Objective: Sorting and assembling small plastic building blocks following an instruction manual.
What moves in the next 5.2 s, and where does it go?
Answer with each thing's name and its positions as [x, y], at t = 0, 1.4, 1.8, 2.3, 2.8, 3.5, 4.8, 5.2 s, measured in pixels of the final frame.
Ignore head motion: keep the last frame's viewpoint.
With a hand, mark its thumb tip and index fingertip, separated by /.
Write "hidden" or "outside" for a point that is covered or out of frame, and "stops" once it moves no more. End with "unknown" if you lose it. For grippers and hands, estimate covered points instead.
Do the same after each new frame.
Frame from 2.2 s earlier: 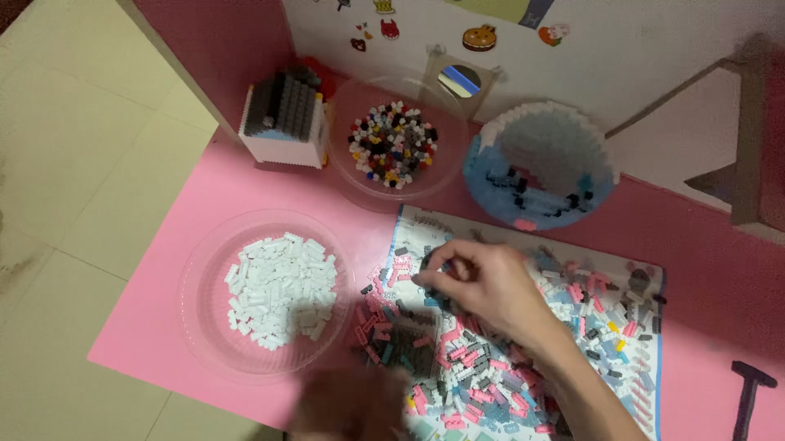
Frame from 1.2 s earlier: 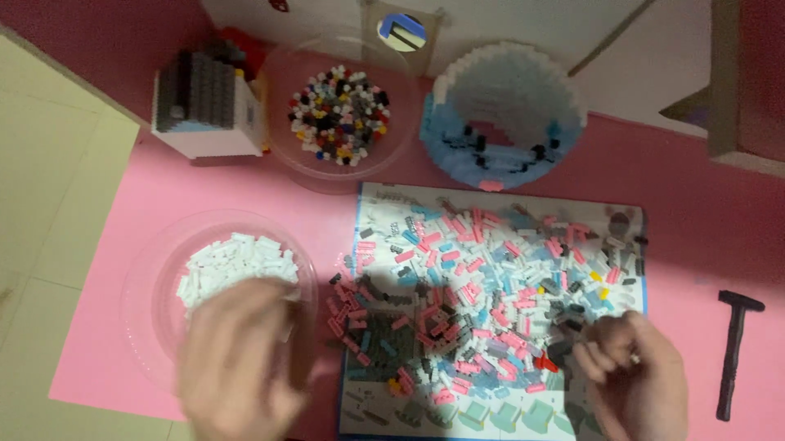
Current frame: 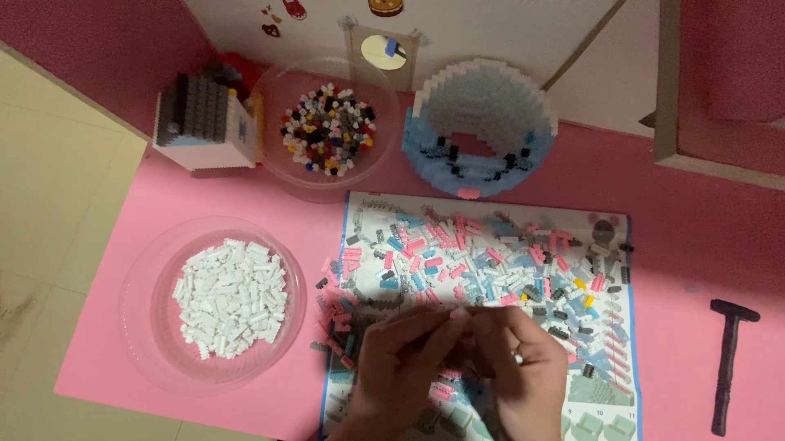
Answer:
small pink and white joined block piece: [459, 315] [452, 323] [456, 338] [460, 355] [450, 399] [450, 426] [448, 423] [444, 415]
left hand: [457, 324]/[471, 326] [443, 340]/[443, 335] [437, 325]/[466, 331] [443, 363]/[453, 340] [436, 409]/[438, 386] [430, 440]/[430, 433] outside/[430, 432] [432, 433]/[437, 418]
right hand: [481, 321]/[462, 321] [467, 336]/[453, 336] [489, 371]/[499, 364] [476, 386]/[470, 349] [446, 413]/[453, 418] outside/[459, 422] [453, 438]/outside outside/[438, 417]

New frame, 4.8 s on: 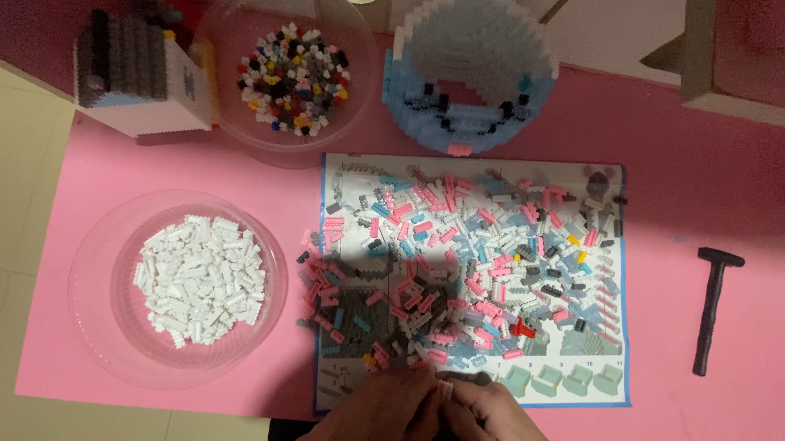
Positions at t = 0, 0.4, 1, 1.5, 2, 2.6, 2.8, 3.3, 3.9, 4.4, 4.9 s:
small pink and white joined block piece: [444, 388] [439, 378] [435, 375] [432, 371] [440, 364] [452, 375] [456, 367] [444, 365] [437, 381] [441, 376] [446, 382]
left hand: [430, 411]/[426, 399] [428, 399]/[432, 383] [431, 378]/[431, 377] [412, 385]/[419, 379] [434, 374]/[428, 365] [424, 381]/[439, 356] [434, 398]/[443, 358] [427, 381]/[437, 367] [422, 393]/[431, 373] [416, 390]/[432, 374] [419, 388]/[438, 375]
right hand: [449, 402]/[434, 405] [443, 402]/[431, 379] [462, 393]/[455, 366] [439, 382]/[446, 375] [440, 385]/[444, 374] [452, 381]/[437, 355] [456, 371]/[445, 384] [447, 378]/[455, 383] [440, 394]/[437, 369] [450, 393]/[444, 360] [454, 394]/[455, 369]

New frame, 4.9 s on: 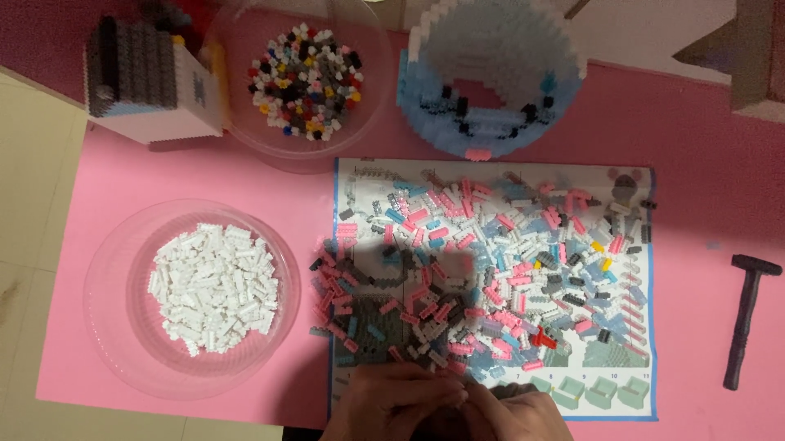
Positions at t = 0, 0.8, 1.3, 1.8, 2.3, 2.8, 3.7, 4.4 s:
small pink and white joined block piece: [464, 394] [458, 388] [456, 390] [458, 384] [463, 392] [459, 389] [460, 362] [468, 359]
left hand: [437, 403]/[456, 391] [437, 397]/[453, 387] [442, 399]/[450, 386] [443, 394]/[448, 375] [445, 403]/[446, 389] [450, 399]/[446, 383] [453, 376]/[453, 363] [464, 384]/[477, 361]
right hand: [471, 406]/[472, 380] [462, 399]/[465, 373] [465, 406]/[456, 373] [464, 396]/[456, 389] [469, 407]/[449, 387] [468, 407]/[459, 404] [509, 380]/[460, 383] [473, 366]/[466, 371]

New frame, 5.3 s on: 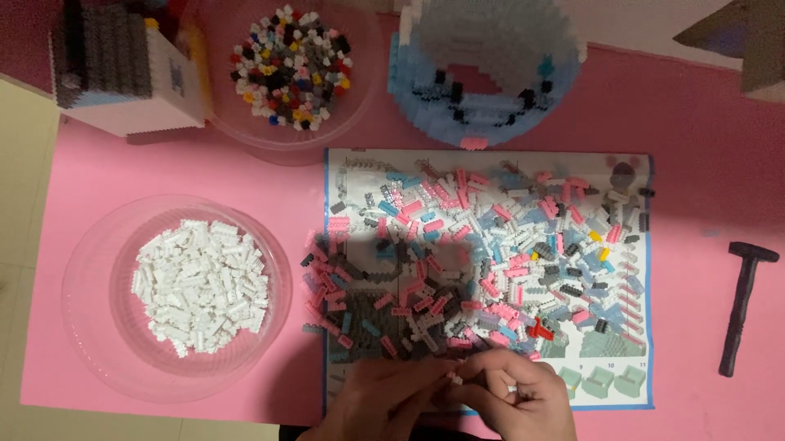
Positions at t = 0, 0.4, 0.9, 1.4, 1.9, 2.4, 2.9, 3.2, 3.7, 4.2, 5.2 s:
small pink and white joined block piece: [455, 377] [454, 378] [452, 376] [456, 378] [457, 377] [456, 374] [456, 371] [462, 369] [452, 406] [455, 410] [462, 421]
handful of white blocks: [510, 388] [511, 390] [506, 394] hidden hidden hidden [532, 411] hidden hidden hidden hidden
left hand: [425, 392]/[450, 368] [435, 393]/[449, 374] [428, 370]/[449, 385] [433, 393]/[455, 370] [430, 390]/[451, 366] [432, 386]/[449, 359] [443, 377]/[457, 363] [436, 387]/[450, 368] [434, 417]/[436, 405] [442, 438]/[449, 424] [449, 431]/[445, 421]
right hand: [460, 393]/[463, 378] [471, 389]/[465, 371] [463, 393]/[455, 365] [466, 392]/[459, 373] [467, 389]/[462, 374] [473, 383]/[477, 395] [482, 393]/[489, 371] [466, 391]/[464, 372] [467, 415]/[461, 406] [471, 435]/[465, 407] [468, 436]/[465, 420]

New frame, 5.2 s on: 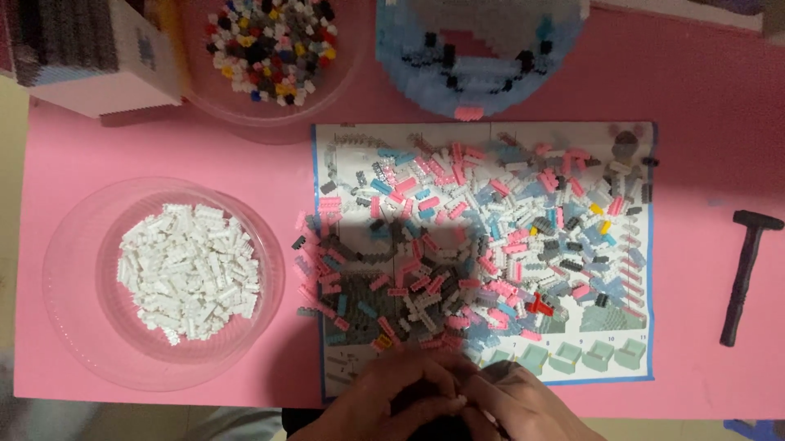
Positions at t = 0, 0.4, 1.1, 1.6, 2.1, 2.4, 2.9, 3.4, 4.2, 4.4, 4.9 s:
handful of white blocks: hidden hidden hidden hidden [560, 411] [548, 365] [525, 328] hidden hidden hidden hidden
left hand: [447, 411]/[444, 401] [444, 412]/[442, 401] [441, 414]/[437, 403] [451, 440]/[446, 433] [446, 434]/[444, 413] [345, 335]/[338, 332] [396, 290]/[387, 263] [370, 287]/[373, 332] [377, 292]/[359, 258] [379, 278]/[366, 264] [388, 299]/[402, 298]
right hand: [468, 414]/[464, 399] [467, 415]/[457, 400] [464, 418]/[453, 396] [465, 408]/[447, 391] [565, 387]/[553, 430] [547, 338]/[545, 366] [592, 289]/[532, 262] [464, 306]/[485, 251] [385, 253]/[399, 233] [388, 249]/[406, 232] [427, 254]/[438, 234]

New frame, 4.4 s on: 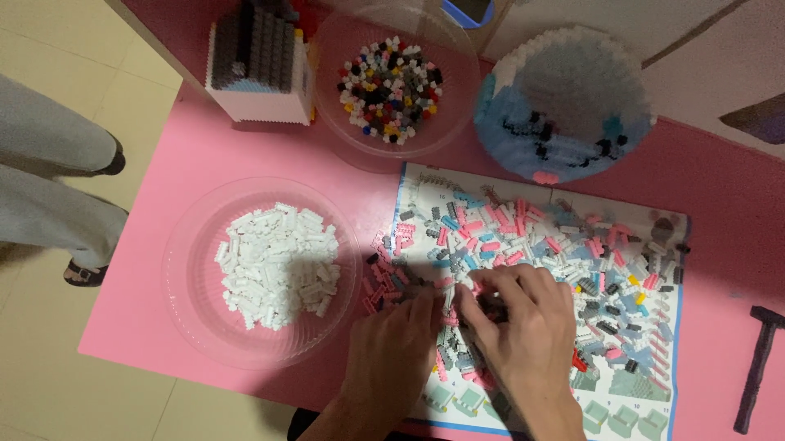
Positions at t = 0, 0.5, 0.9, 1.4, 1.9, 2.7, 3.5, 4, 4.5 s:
small bunch of white blocks: hidden hidden [502, 339] hidden hidden [473, 256] [449, 328] [434, 374] hidden
left hand: [439, 315]/[431, 300] [459, 336]/[468, 337] [496, 326]/[502, 346] [465, 279]/[453, 318] [504, 242]/[504, 230] [525, 255]/[508, 254] [464, 298]/[460, 362] [460, 323]/[491, 305] [472, 374]/[475, 339]
right hand: [460, 291]/[477, 280] [494, 303]/[509, 288] [716, 340]/[708, 324] [676, 273]/[684, 257] outside [684, 296]/[693, 298] [683, 381]/[666, 400] [589, 369]/[592, 330] [635, 427]/[654, 400]

